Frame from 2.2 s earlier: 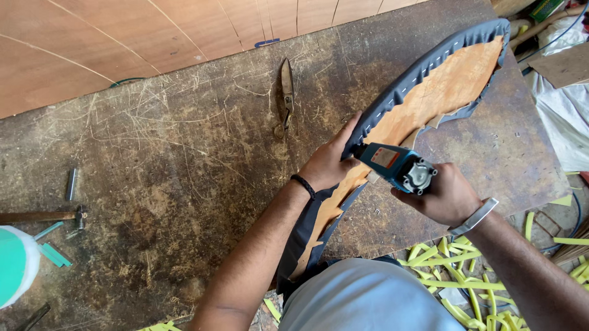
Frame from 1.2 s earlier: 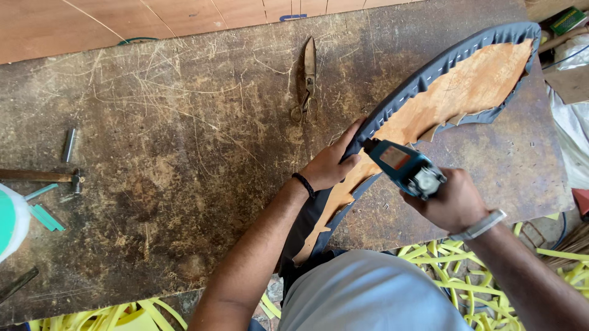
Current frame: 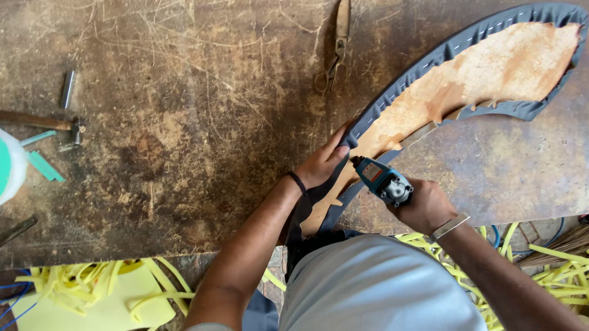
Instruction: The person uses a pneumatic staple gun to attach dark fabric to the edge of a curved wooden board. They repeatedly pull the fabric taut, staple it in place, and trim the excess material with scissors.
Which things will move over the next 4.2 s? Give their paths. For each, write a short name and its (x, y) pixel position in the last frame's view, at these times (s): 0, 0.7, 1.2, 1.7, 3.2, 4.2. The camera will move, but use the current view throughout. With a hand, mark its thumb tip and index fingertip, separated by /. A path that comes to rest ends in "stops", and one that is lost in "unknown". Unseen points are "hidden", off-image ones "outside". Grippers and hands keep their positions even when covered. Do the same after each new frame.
blue pneumatic staple gun: (384, 182) (386, 164) (378, 171) (414, 81) (413, 119) (341, 150)
curved wooden board with dark fabric: (423, 103) (425, 104) (422, 102) (398, 64) (399, 80) (395, 90)
left hand: (348, 149)/(350, 121) (357, 157)/(355, 121) (357, 166)/(354, 122) (320, 122)/(344, 121) (333, 161)/(326, 130) (343, 171)/(329, 125)
right hand: (390, 205)/(396, 195) (392, 187)/(398, 174) (387, 194)/(397, 184) (409, 117)/(428, 76) (405, 154)/(428, 127) (352, 174)/(371, 170)

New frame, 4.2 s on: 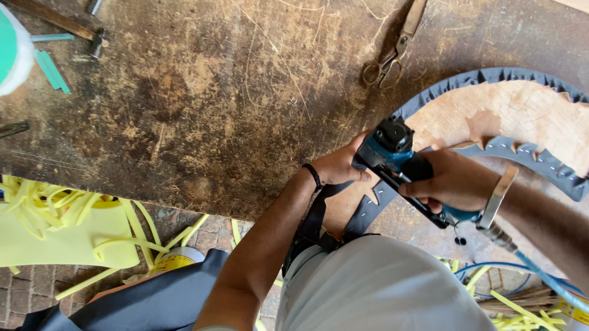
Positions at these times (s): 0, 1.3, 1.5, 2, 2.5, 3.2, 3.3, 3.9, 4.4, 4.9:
blue pneumatic staple gun: (401, 164) (443, 123) (443, 123) (446, 119) (373, 182) (351, 202) (348, 199) (330, 205) (323, 206) (410, 176)
curved wooden board with dark fabric: (456, 118) (415, 129) (415, 128) (417, 133) (433, 127) (416, 131) (414, 128) (407, 125) (401, 120) (410, 110)
left hand: (370, 180)/(370, 128) (328, 177)/(343, 160) (338, 188)/(345, 155) (340, 189)/(347, 157) (342, 193)/(348, 156) (316, 197)/(341, 177) (309, 205)/(329, 192) (322, 227)/(319, 182) (320, 220)/(317, 177) (317, 207)/(314, 174)
right hand: (395, 190)/(415, 192) (334, 189)/(346, 205) (348, 188)/(347, 194) (431, 142)/(468, 110) (381, 199)/(395, 200) (361, 223)/(379, 218) (357, 224)/(378, 221) (346, 228)/(369, 222) (338, 229)/(356, 221) (402, 202)/(421, 198)

